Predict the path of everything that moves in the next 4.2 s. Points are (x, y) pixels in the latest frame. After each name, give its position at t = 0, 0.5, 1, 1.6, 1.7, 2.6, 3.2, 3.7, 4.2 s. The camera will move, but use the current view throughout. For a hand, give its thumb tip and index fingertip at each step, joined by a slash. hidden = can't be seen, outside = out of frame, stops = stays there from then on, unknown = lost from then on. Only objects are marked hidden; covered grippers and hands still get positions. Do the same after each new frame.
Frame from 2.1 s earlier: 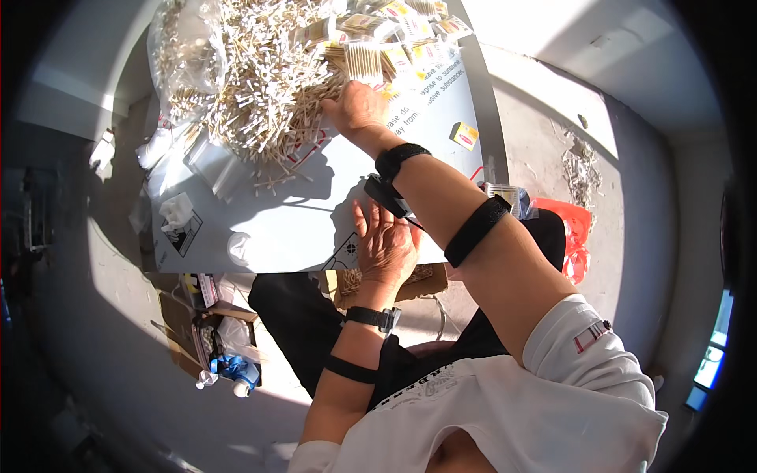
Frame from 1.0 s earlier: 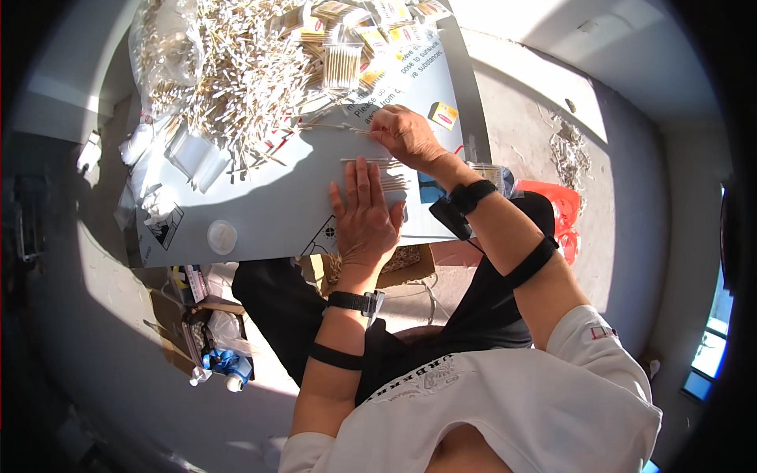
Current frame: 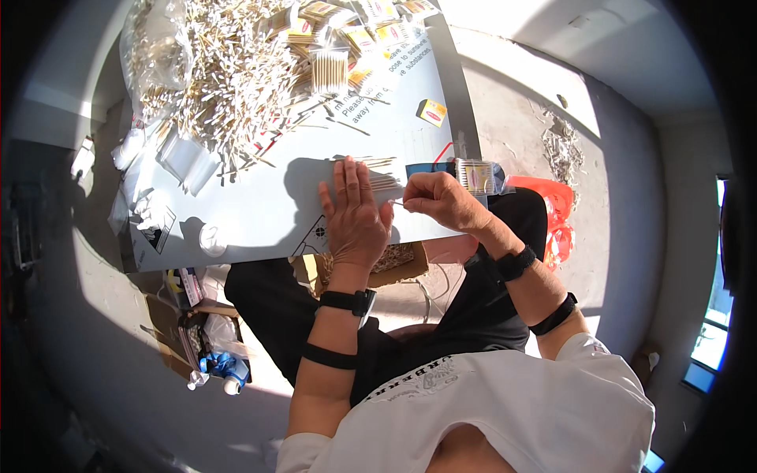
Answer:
bunch of cotton swabs: (376, 175) (378, 173) (378, 177) (376, 175) (377, 175) (376, 179) (376, 177) (378, 190) (377, 180)
right hand: (404, 205)/(406, 204) (369, 122)/(377, 111) (367, 158)/(367, 155) (362, 138)/(364, 133) (345, 145)/(346, 135) (343, 121)/(347, 114) (376, 139)/(380, 138) (317, 172)/(325, 149) (313, 132)/(320, 124)

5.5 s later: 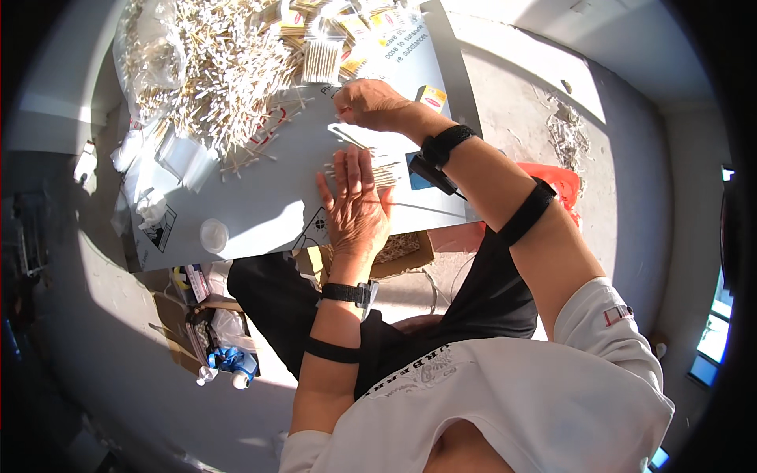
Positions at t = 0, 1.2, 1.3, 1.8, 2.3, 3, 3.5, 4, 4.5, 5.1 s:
bunch of cotton swabs: hidden (373, 174) (375, 174) (373, 177) (376, 172) (372, 166) (368, 160) (376, 153) (379, 145) (376, 158)
right hand: (340, 118)/(344, 113) (402, 196)/(401, 193) (398, 194)/(400, 191) (348, 140)/(353, 135) (366, 143)/(358, 137) (400, 209)/(399, 196) (413, 141)/(408, 121) (410, 127)/(399, 116) (414, 135)/(405, 121) (406, 128)/(399, 114)

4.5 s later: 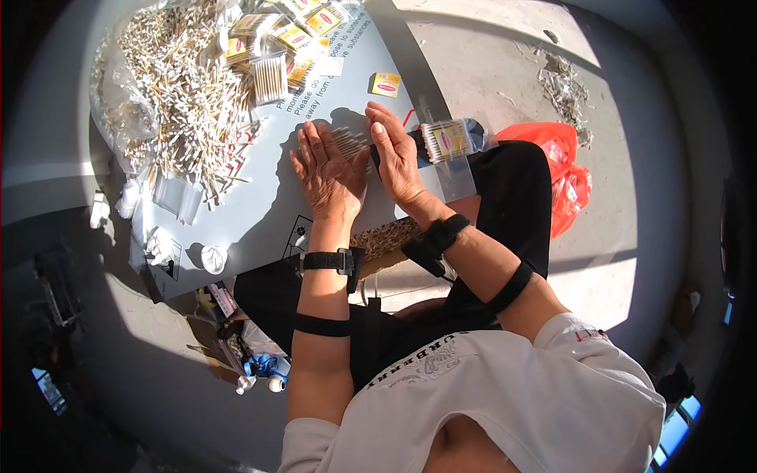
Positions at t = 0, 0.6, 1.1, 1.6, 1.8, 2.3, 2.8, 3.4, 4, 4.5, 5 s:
bunch of cotton swabs: (345, 143) (341, 158) (348, 156) (350, 154) stops
left hand: (366, 148)/(316, 124) (305, 149)/(284, 128) (369, 182)/(327, 137) (369, 177)/(328, 135) (370, 177)/(335, 136) (374, 175)/(334, 134) (375, 188)/(339, 144) unknown
right hand: (373, 126)/(366, 113) (362, 121)/(356, 108) (370, 164)/(368, 156) (373, 150)/(366, 143) (362, 134)/(352, 113) (363, 122)/(358, 104) (382, 172)/(380, 167) (382, 173)/(382, 170) (379, 163)/(377, 159) (374, 155)/(372, 149) (372, 151)/(369, 146)

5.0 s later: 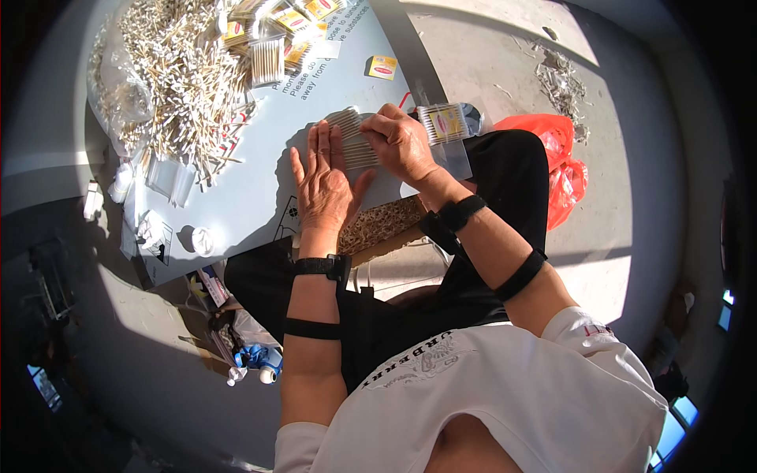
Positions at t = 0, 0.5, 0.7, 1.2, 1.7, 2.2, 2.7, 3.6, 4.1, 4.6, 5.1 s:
bunch of cotton swabs: (349, 140) (349, 140) (351, 140) (352, 144) (356, 149) (370, 146) (368, 147) (371, 144) (370, 143) (370, 144) (382, 138)
right hand: (366, 134)/(364, 129) (367, 137)/(363, 134) (364, 126)/(361, 123) (355, 120)/(354, 115) (366, 112)/(362, 95) (374, 140)/(367, 116) (384, 160)/(370, 138) (391, 157)/(389, 148) (389, 156)/(389, 149) (379, 159)/(369, 128) (392, 137)/(385, 123)

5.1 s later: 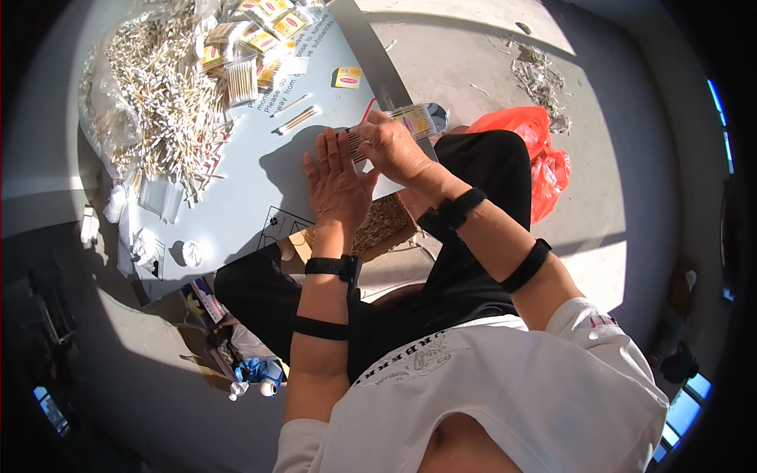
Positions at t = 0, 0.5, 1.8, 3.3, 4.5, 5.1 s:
bunch of cotton swabs: (354, 145) (357, 145) hidden (375, 136) (398, 127) hidden
clear swab packet with yellow label: (413, 121) (413, 121) (397, 129) (400, 129) (403, 128) (408, 125)
right hand: (363, 143)/(355, 130) (367, 139)/(358, 113) (407, 106)/(412, 104) (418, 101)/(413, 112) (417, 106)/(406, 111) (425, 105)/(417, 115)

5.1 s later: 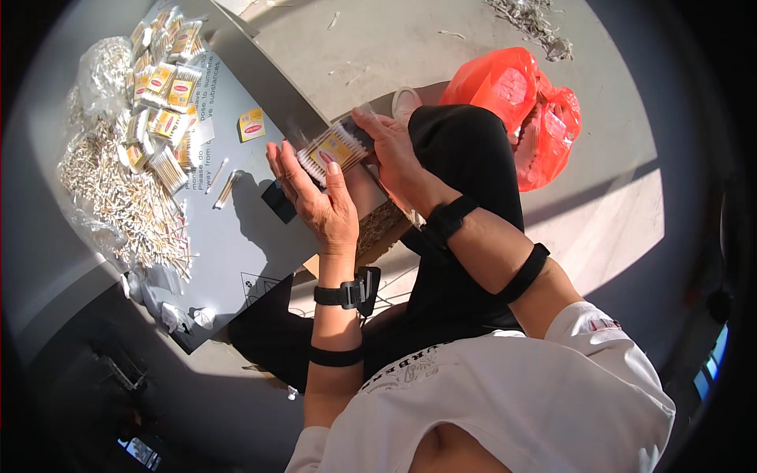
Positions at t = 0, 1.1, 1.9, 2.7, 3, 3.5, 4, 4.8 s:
left hand: (334, 162)/(283, 142) (355, 173)/(285, 148) (352, 176)/(287, 151) (349, 172)/(285, 151) (349, 172)/(284, 151) (345, 175)/(287, 152) (369, 188)/(312, 142) (366, 186)/(308, 143)
right hand: (353, 110)/(349, 125) (347, 162)/(345, 164) (344, 158)/(341, 163) (342, 161)/(348, 166) (341, 158)/(344, 164) (340, 155)/(345, 165) (345, 152)/(341, 164) (341, 151)/(342, 159)

